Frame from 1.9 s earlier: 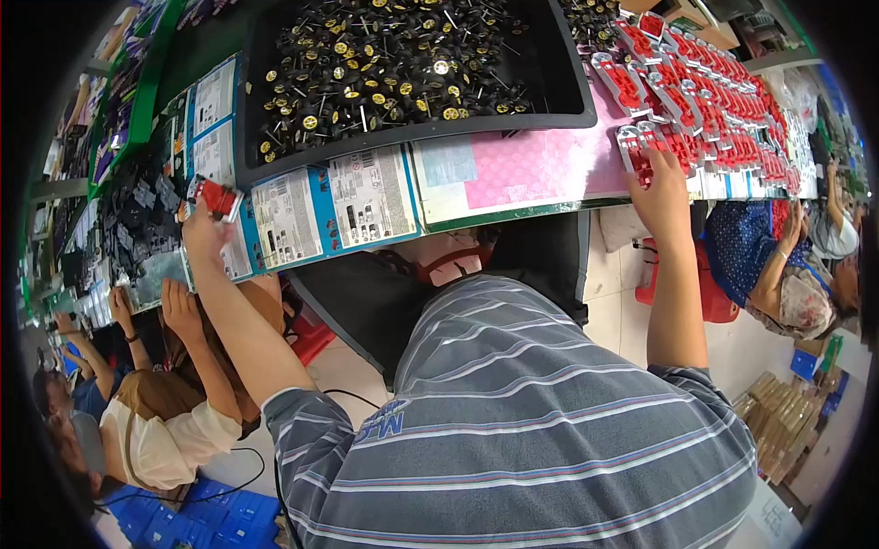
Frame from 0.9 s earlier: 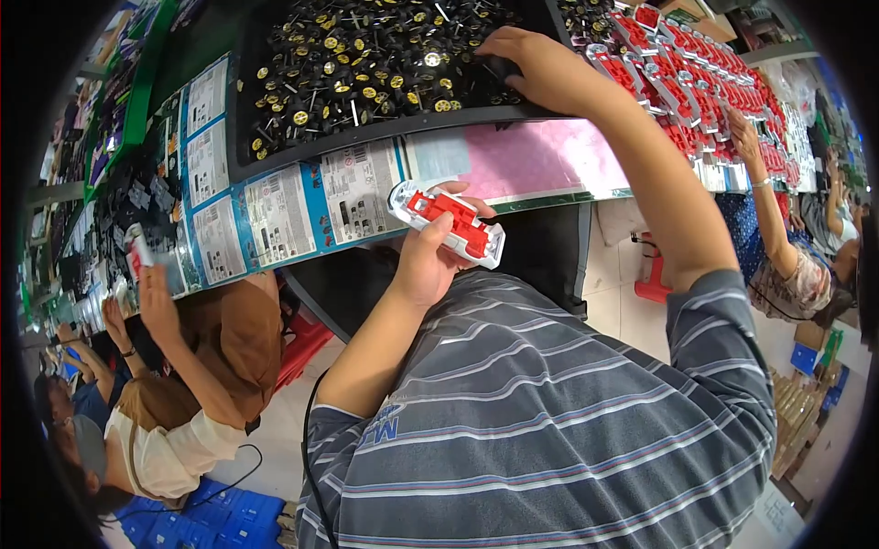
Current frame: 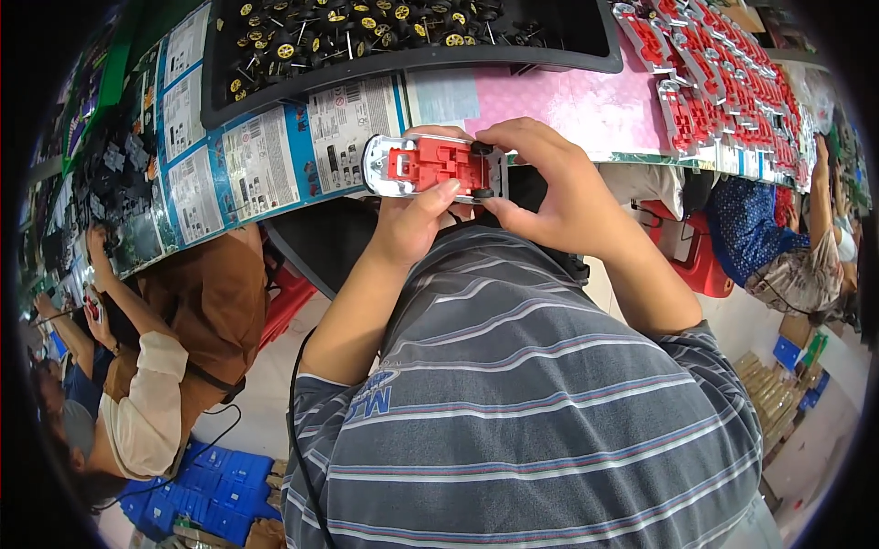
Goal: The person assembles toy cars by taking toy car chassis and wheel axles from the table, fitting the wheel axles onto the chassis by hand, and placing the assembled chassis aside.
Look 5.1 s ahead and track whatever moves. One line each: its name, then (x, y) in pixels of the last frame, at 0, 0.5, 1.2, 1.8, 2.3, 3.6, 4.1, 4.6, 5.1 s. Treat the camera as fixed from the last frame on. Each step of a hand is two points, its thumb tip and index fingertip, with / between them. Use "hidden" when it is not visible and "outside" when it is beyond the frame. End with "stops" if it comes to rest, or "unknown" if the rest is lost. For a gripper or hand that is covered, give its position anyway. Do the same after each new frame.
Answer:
red and white toy car chassis: (435, 167) (417, 197) (416, 187) (420, 185) (421, 185) (427, 189) (444, 191) (447, 194) (431, 187)
axle with black wheels: (482, 170) (468, 195) hidden hidden hidden hidden hidden hidden hidden
axle with black wheels: hidden hidden hidden hidden hidden (476, 185) (449, 185) (412, 197) (389, 181)
left hand: (452, 180)/(454, 134) (441, 219)/(432, 154) (429, 196)/(431, 157) (432, 199)/(438, 159) (430, 195)/(436, 157) (444, 203)/(429, 150) (458, 217)/(451, 162) (468, 227)/(468, 178) (443, 202)/(440, 155)
right hand: (500, 200)/(486, 135) (488, 232)/(475, 164) outside (543, 52)/(532, 30) (523, 27)/(528, 5) (482, 226)/(471, 155) (454, 229)/(451, 152) (449, 236)/(438, 160) (650, 46)/(650, 41)

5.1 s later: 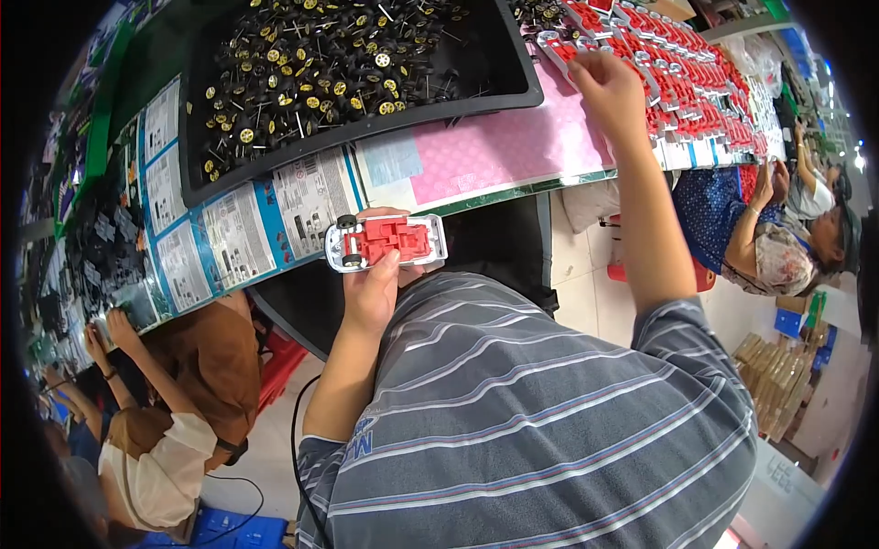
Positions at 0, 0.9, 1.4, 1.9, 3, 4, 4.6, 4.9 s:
red and white toy car chassis: (386, 242) (400, 226) (326, 228) (163, 251) hidden hidden hidden hidden
red and white toy car chassis: (605, 130) (605, 130) (605, 130) (602, 120) (384, 240) (374, 239) (373, 233) (368, 243)
axle with black wheels: (349, 242) (366, 223) (291, 232) hidden hidden hidden hidden hidden
axle with black wheels: hidden (445, 225) (357, 221) hidden hidden hidden hidden hidden
axle with black wheels: hidden hidden hidden hidden hidden (451, 89) (416, 223) (414, 231)
left hand: (397, 254)/(391, 211) (411, 237)/(404, 196) (318, 242)/(302, 211) (158, 243)/(164, 240) (346, 238)/(375, 208) (369, 232)/(382, 203) (377, 232)/(375, 195) (373, 241)/(370, 203)
right hand: (572, 67)/(573, 61) (460, 252)/(463, 214) (444, 235)/(448, 206) (603, 151)/(618, 130) (559, 86)/(563, 82) (455, 94)/(462, 79) (435, 251)/(423, 203) (433, 258)/(415, 211)

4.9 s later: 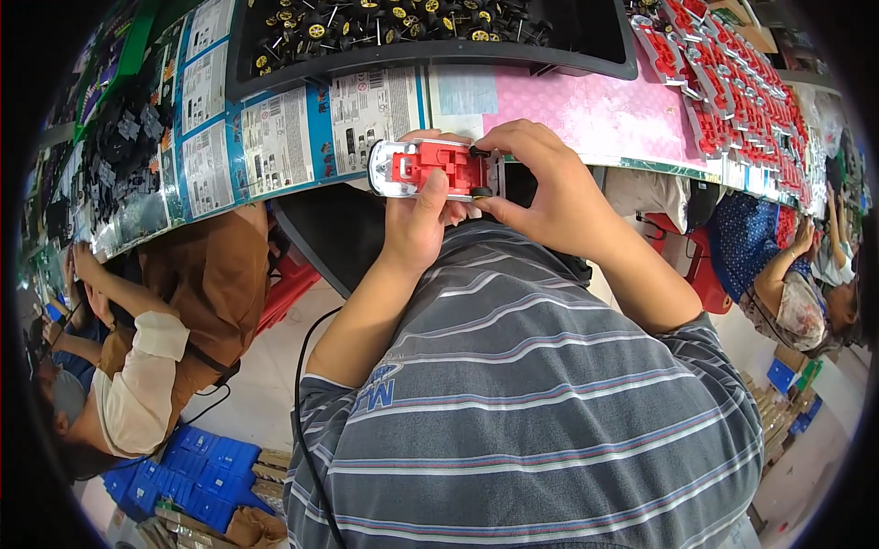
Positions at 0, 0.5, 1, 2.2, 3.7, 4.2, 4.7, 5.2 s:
red and white toy car chassis: (435, 169) (441, 169) (442, 172) (493, 173) (229, 153) (195, 160) (195, 160) hidden
red and white toy car chassis: (658, 51) (658, 51) (658, 51) (658, 51) (658, 51) (681, 104) (438, 163) (419, 163)
axle with black wheels: (481, 170) (482, 172) (491, 157) (435, 164) (201, 146) hidden hidden hidden
axle with black wheels: hidden hidden hidden hidden hidden hidden (538, 17) (525, 89)
left hand: (436, 170)/(435, 132) (435, 171)/(436, 132) (451, 175)/(443, 133) (483, 182)/(476, 145) (206, 154)/(217, 147) (266, 153)/(251, 146) (473, 171)/(478, 142) (442, 176)/(447, 138)
right hand: (493, 203)/(487, 149) (498, 205)/(489, 146) (496, 196)/(501, 128) (667, 30)/(661, 15) (661, 90)/(672, 73) (706, 148)/(708, 149) (533, 21)/(530, 2) (526, 124)/(527, 70)

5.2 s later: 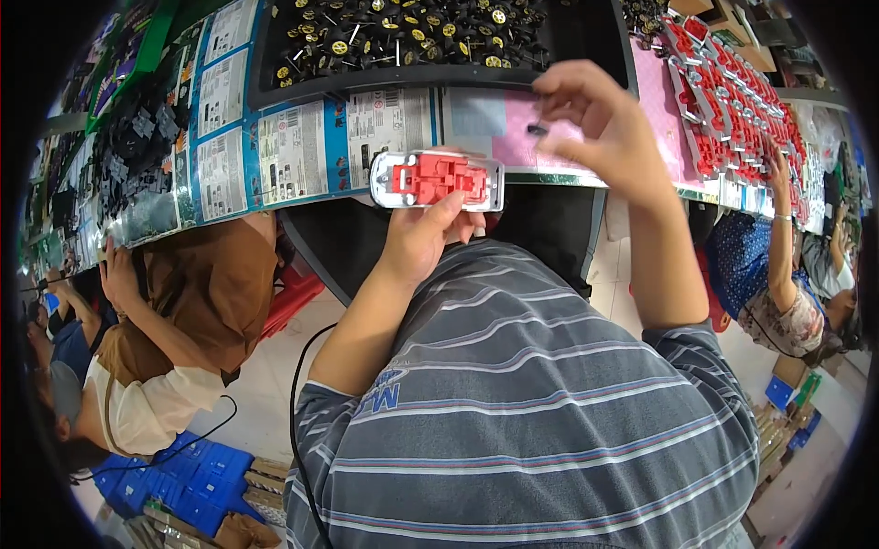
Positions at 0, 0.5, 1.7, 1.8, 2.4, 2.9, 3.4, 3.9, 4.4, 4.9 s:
red and white toy car chassis: (437, 180) (458, 180) (452, 187) (456, 188) (477, 193) (474, 191) (466, 200) (464, 182) (457, 190) (455, 187)
axle with black wheels: (540, 114) (507, 182) (501, 191) (516, 177) (462, 191) (440, 180) (433, 191) (428, 174) (418, 185) (414, 180)
axle with black wheels: hidden hidden hidden hidden hidden hidden hidden (504, 190) (499, 195) (553, 143)
left hand: (457, 193)/(463, 157) (475, 190)/(484, 163) (470, 199)/(480, 172) (474, 199)/(486, 183) (499, 225)/(511, 220) (492, 203)/(502, 189) (486, 211)/(492, 189) (481, 192)/(493, 173) (474, 202)/(483, 173) (468, 194)/(479, 169)
right hand: (539, 147)/(542, 96) (514, 218)/(508, 159) (505, 225)/(506, 163) (515, 214)/(522, 146) (469, 228)/(467, 165) (581, 65)/(588, 49) (567, 34)/(571, 31) (525, 220)/(522, 179) (505, 229)/(508, 172) (545, 170)/(564, 115)

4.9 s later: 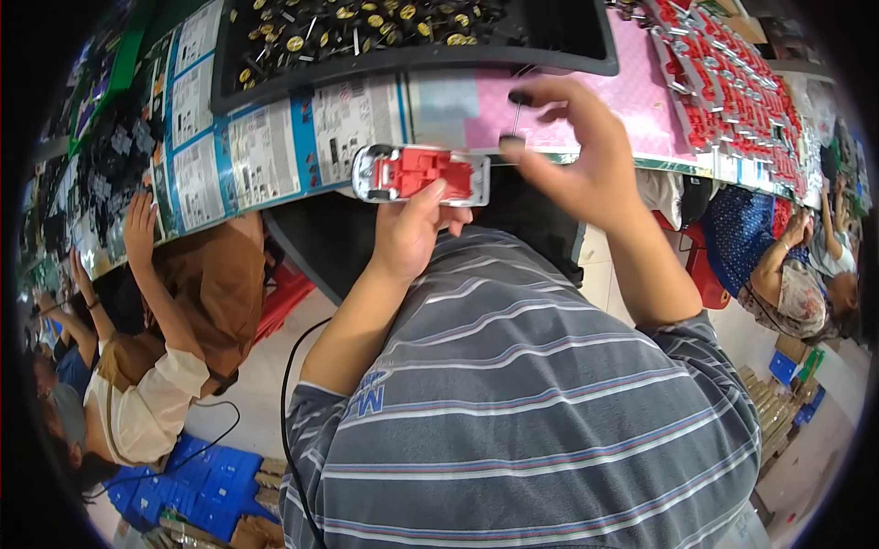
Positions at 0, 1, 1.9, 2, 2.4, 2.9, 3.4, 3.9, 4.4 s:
axle with black wheels: (379, 173) (382, 175) (386, 176) (387, 176) (383, 174) (389, 175) (398, 169) (385, 178) (377, 171)
axle with black wheels: hidden (522, 36) (478, 177) (473, 179) (508, 128) hidden hidden hidden hidden
left hand: (434, 182)/(447, 155) (437, 184)/(450, 163) (444, 188)/(450, 151) (447, 189)/(452, 154) (439, 186)/(447, 152) (444, 187)/(454, 161) (451, 187)/(462, 159) (436, 192)/(446, 163) (434, 183)/(444, 149)
right hand: (511, 150)/(526, 89) (537, 59)/(530, 6) (481, 208)/(485, 148) (480, 211)/(482, 149) (501, 157)/(521, 99) (457, 2)/outside (480, 11)/outside (521, 27)/(534, 14) (480, 192)/(500, 142)

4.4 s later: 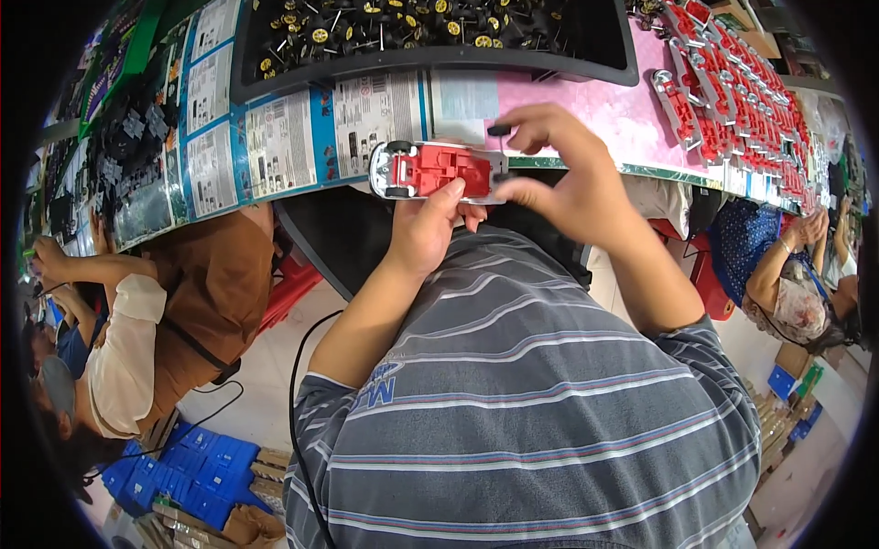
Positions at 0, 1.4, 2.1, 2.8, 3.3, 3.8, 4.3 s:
red and white toy car chassis: (438, 172) (437, 182) (443, 181) (437, 170) (422, 175) (429, 185) (259, 150)
axle with black wheels: (397, 169) (394, 179) (403, 177) (400, 168) (383, 171) (392, 164) (228, 142)
axle with black wheels: (500, 154) (547, 85) hidden hidden hidden hidden hidden
axle with black wheels: hidden hidden hidden (482, 166) (465, 177) (463, 202) (282, 159)
left hand: (454, 183)/(464, 150) (454, 191)/(461, 156) (455, 193)/(464, 159) (452, 180)/(461, 147) (449, 190)/(432, 146) (440, 197)/(451, 165) (247, 146)/(250, 135)
right hand: (500, 195)/(522, 147) (532, 126)/(561, 60) (643, 26)/(651, 25) (494, 200)/(502, 165) (484, 212)/(487, 168) (488, 191)/(496, 155) (630, 131)/(637, 117)

